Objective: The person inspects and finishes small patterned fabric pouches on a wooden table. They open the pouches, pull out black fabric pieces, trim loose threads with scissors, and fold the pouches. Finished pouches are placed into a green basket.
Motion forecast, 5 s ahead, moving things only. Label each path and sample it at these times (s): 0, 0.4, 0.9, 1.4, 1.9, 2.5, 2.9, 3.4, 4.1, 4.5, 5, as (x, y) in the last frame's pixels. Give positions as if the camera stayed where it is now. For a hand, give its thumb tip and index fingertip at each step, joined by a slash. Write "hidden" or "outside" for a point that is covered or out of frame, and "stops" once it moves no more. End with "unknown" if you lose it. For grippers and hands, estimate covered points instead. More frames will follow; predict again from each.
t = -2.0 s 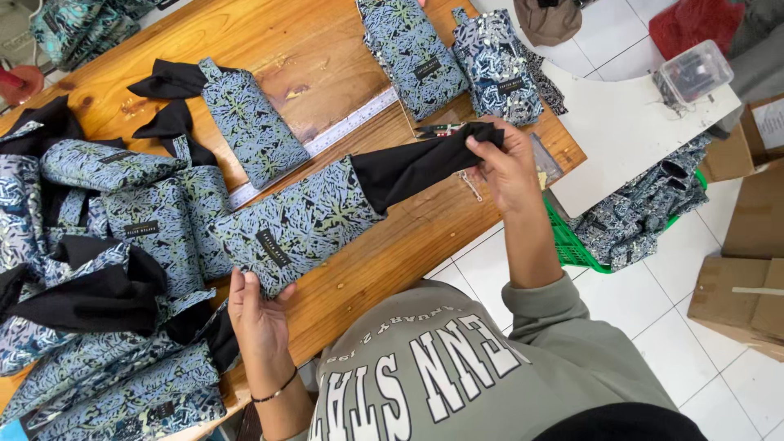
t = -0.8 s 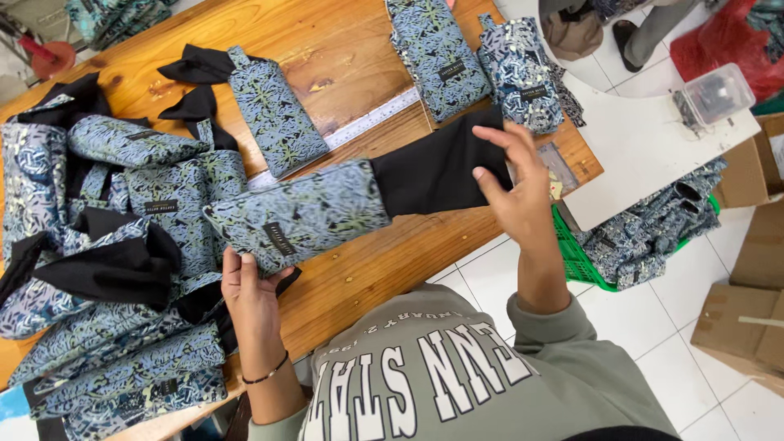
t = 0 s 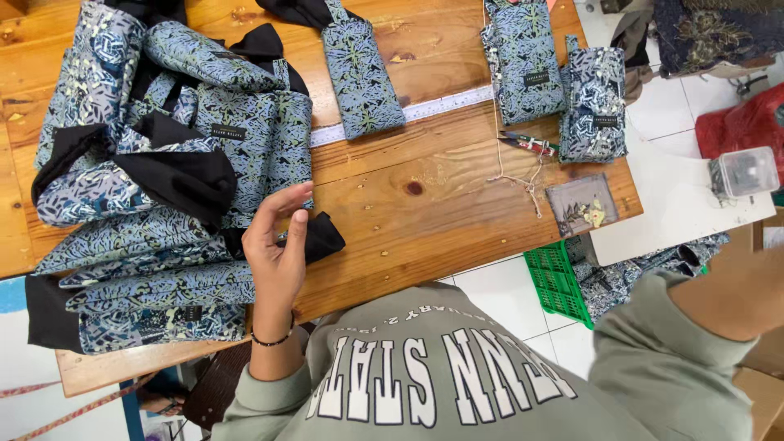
blue-green patterned pouch with black lining: (538, 152) (520, 240) (359, 103) (325, 105) (381, 220) (417, 269) (427, 263) (453, 251) (424, 224) (424, 199) (476, 246)
left hand: (305, 211)/(303, 191) (314, 207)/(312, 181) (369, 150)/(371, 121) (344, 149)/(341, 126) (319, 190)/(289, 114) (384, 271)/(402, 227) (389, 258)/(409, 220) (410, 251)/(418, 217) (371, 230)/(378, 223) (380, 228)/(375, 205) (465, 259)/(452, 232)
right hand: (599, 195)/(577, 163) (574, 241)/(558, 203) (501, 158)/(475, 98) (439, 219)/(431, 202) (451, 254)/(436, 228) (403, 278)/(383, 259) (414, 277)/(394, 259) (440, 266)/(419, 249) (473, 228)/(450, 214) (503, 201)/(491, 163) (464, 218)/(475, 211)

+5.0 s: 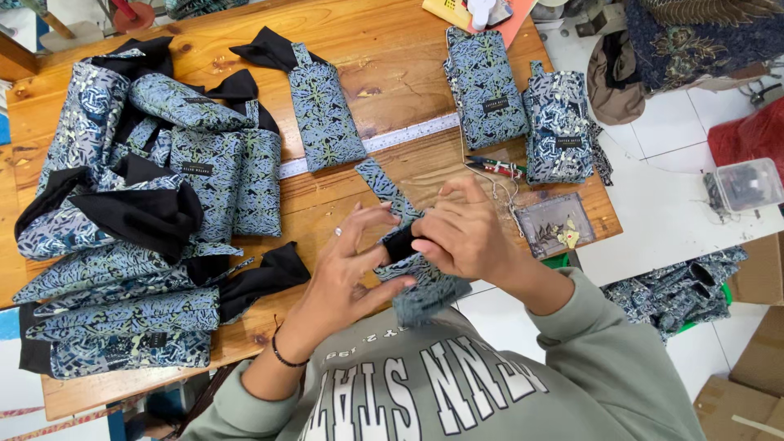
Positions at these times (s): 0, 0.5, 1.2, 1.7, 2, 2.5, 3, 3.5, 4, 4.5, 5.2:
blue-green patterned pouch with black lining: (423, 269) (404, 252) (401, 270) (408, 263) (403, 280) (413, 275) (397, 273) (390, 271) (383, 232) (340, 201) (420, 231)
left hand: (413, 283)/(397, 256) (387, 280)/(369, 262) (389, 281)/(383, 246) (380, 261)/(382, 240) (364, 258)/(383, 250) (384, 258)/(396, 263) (361, 230)/(374, 236) (339, 225)/(359, 234) (354, 232)/(366, 229) (314, 206)/(335, 202) (397, 251)/(384, 235)
right hand: (410, 241)/(422, 234) (432, 266)/(422, 212) (420, 272)/(423, 246) (427, 261)/(439, 238) (425, 268)/(429, 249) (429, 241)/(431, 239) (407, 252)/(401, 243) (403, 266)/(393, 255) (402, 256)/(396, 255) (397, 268)/(391, 267) (445, 231)/(453, 194)

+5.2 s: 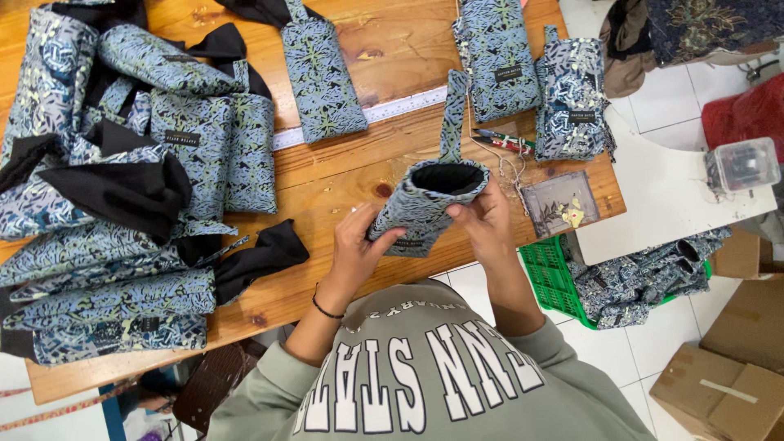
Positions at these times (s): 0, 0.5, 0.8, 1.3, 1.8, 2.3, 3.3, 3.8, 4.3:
blue-green patterned pouch with black lining: (425, 208) (416, 243) (429, 247) (430, 223) (413, 269) (417, 270) (450, 227) (484, 225) (474, 231)
left hand: (400, 228)/(387, 211) (397, 248)/(393, 236) (388, 250)/(409, 220) (422, 240)/(412, 226) (407, 255)/(384, 250) (403, 256)/(387, 243) (417, 246)/(403, 247) (327, 193)/(333, 192) (425, 238)/(418, 233)
right hand: (451, 208)/(459, 169) (445, 252)/(447, 226) (480, 205)/(461, 191) (429, 226)/(458, 172) (428, 267)/(429, 249) (450, 267)/(438, 244) (476, 203)/(476, 179) (526, 200)/(518, 170) (506, 210)/(511, 184)

